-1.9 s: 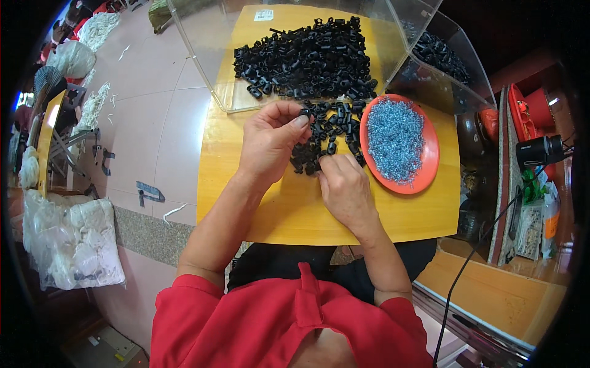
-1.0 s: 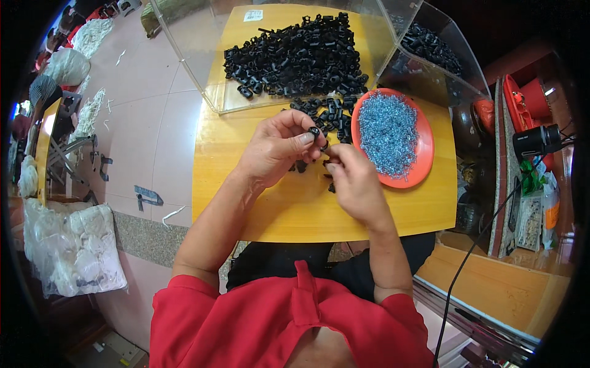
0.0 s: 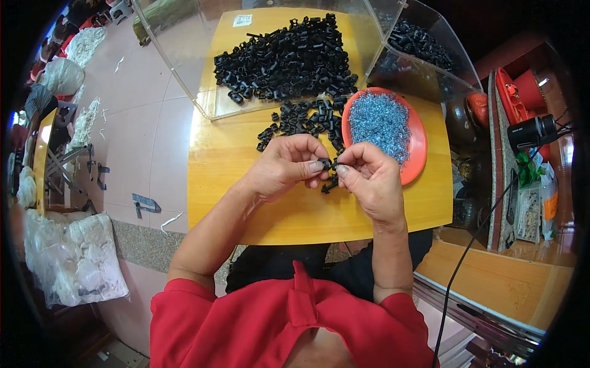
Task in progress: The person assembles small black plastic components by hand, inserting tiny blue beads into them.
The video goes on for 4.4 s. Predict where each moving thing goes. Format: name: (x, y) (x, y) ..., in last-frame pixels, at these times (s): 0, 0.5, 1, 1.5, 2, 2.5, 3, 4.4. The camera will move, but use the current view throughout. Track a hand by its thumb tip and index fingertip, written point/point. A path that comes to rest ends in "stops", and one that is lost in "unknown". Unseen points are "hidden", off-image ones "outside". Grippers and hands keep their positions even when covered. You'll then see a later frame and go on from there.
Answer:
left hand: (321, 165)/(325, 156) (324, 168)/(326, 161) (326, 172)/(327, 169) (323, 171)/(325, 170) (308, 172)/(313, 154) outside outside (313, 148)/(313, 140)
right hand: (339, 168)/(340, 161) (336, 170)/(336, 162) (331, 173)/(335, 170) (328, 174)/(332, 167) (395, 123)/(395, 119) (416, 135)/(414, 134) (414, 158)/(412, 150) (394, 152)/(396, 151)

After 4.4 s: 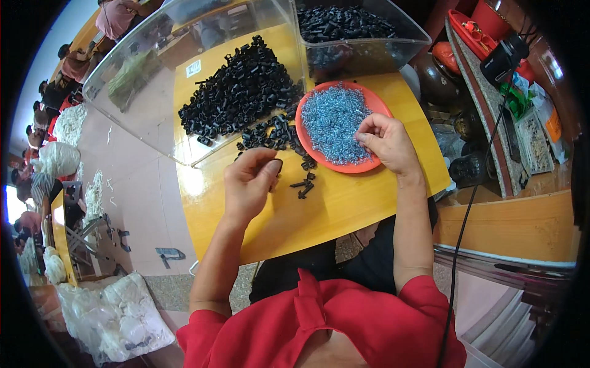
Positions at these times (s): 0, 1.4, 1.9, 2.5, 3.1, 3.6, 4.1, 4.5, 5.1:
black plastic barrel: (278, 165) (267, 155) (281, 166) (277, 167) (283, 173) (233, 149) (245, 152) (279, 166) (289, 172)
left hand: (276, 163)/(274, 156) (267, 160)/(265, 152) (280, 171)/(281, 156) (268, 165)/(269, 159) (271, 170)/(275, 164) (223, 151)/(227, 143) (236, 152)/(240, 146) (268, 169)/(274, 161) (282, 174)/(285, 169)
right hand: (358, 138)/(360, 136) (298, 159)/(289, 155) (291, 161)/(292, 155) (290, 171)/(287, 164) (288, 178)/(290, 169) (282, 189)/(277, 186) (282, 186)/(274, 181) (298, 164)/(290, 155) (296, 170)/(293, 165)

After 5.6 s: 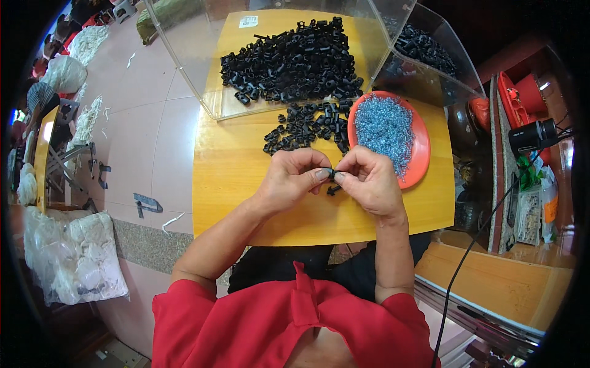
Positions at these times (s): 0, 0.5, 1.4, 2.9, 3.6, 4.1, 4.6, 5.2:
black plastic barrel: (330, 173) (333, 167) (332, 169) (343, 174) hidden hidden hidden hidden
black plastic plunger: (336, 174) (338, 168) (338, 170) (349, 174) hidden hidden hidden hidden
left hand: (327, 173)/(329, 172) (329, 167)/(332, 165) (330, 168)/(332, 166) (335, 174)/(336, 161) outside outside outside (272, 139)/(274, 129)
right hand: (337, 173)/(339, 172) (340, 170)/(341, 166) (342, 171)/(345, 169) (354, 177)/(357, 172) (361, 168)/(356, 164) (341, 172)/(341, 172) (340, 172)/(340, 171) (339, 204)/(340, 203)

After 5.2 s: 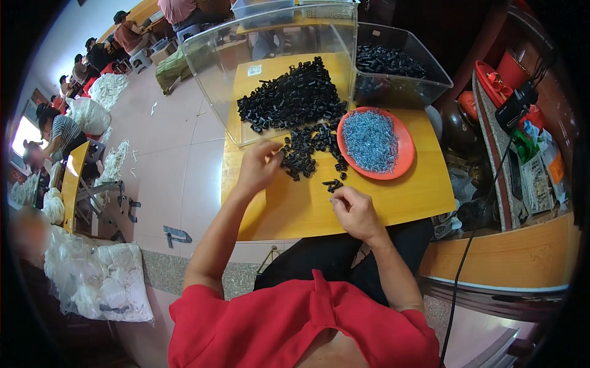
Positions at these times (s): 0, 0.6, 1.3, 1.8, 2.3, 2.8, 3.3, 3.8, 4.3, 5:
black plastic barrel: hidden hidden hidden (298, 198) (314, 193) (315, 196) (310, 190) (305, 183) (306, 184) (312, 188)
left hand: (281, 156)/(282, 149) (295, 132)/(289, 128) (289, 131)/(291, 127) (300, 198)/(297, 187) (312, 197)/(312, 185) (315, 201)/(318, 190) (314, 200)/(315, 193) (302, 190)/(303, 180) (303, 186)/(305, 180) (309, 190)/(312, 185)
right hand: (339, 199)/(339, 198) (332, 206)/(334, 204) (330, 205)/(332, 204) (335, 206)/(333, 203) (328, 197)/(325, 194) (319, 196)/(322, 197) (315, 194)/(321, 197) (323, 165)/(315, 159) (327, 183)/(320, 179) (320, 190)/(321, 187)

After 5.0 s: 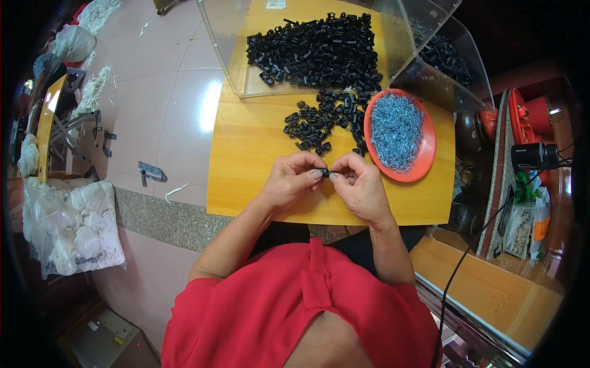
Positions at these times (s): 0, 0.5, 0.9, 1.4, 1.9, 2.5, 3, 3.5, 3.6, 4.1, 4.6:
black plastic barrel: (324, 172) (321, 174) (325, 175) (319, 175) (349, 145) hidden hidden hidden hidden hidden hidden
black plastic plunger: (330, 173) (325, 174) (328, 176) (322, 176) (352, 146) hidden hidden hidden hidden hidden hidden
handful of black plastic parts: hidden hidden hidden hidden hidden (280, 48) (282, 39) (287, 65) (291, 70) (308, 115) (296, 116)
left hand: (320, 174)/(323, 167) (319, 176)/(323, 174) (320, 176)/(323, 174) (316, 175)/(319, 172) (317, 171)/(319, 161) (321, 177)/(322, 165) (303, 59)/(291, 34) (303, 71)/(293, 57) (305, 77)/(296, 62) (296, 102)/(296, 90) (258, 106)/(261, 95)
right hand: (331, 175)/(333, 172) (330, 177)/(330, 173) (331, 178)/(332, 174) (322, 180)/(326, 176) (360, 145)/(362, 144) (403, 146)/(409, 132) (395, 155)/(400, 144) (394, 156)/(400, 144) (394, 156)/(400, 144) (401, 153)/(402, 144) (408, 150)/(406, 142)

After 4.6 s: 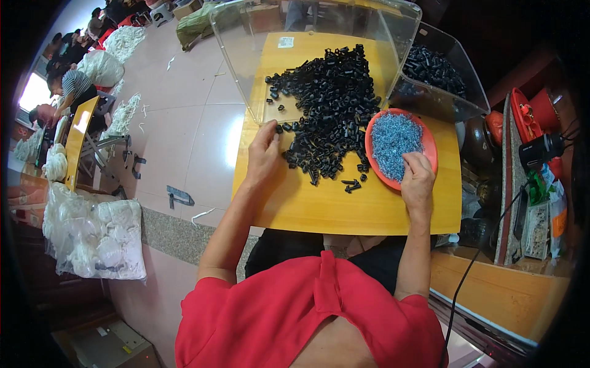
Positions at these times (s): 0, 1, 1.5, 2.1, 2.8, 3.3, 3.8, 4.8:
black plastic barrel: hidden hidden hidden hidden hidden (306, 172) (305, 190) (312, 194)
left hand: (275, 133)/(278, 124) (278, 169)/(284, 157) (285, 171)/(290, 160) (290, 167)/(296, 158) (300, 165)/(305, 159) (300, 174)/(301, 171) (304, 196)/(307, 182) (309, 197)/(311, 188)
right hand: (409, 162)/(407, 155) (420, 179)/(421, 170) (412, 183)/(414, 180) (418, 180)/(414, 175) (415, 182)/(413, 179) (416, 172)/(419, 172) (355, 187)/(351, 185) (318, 198)/(319, 190)

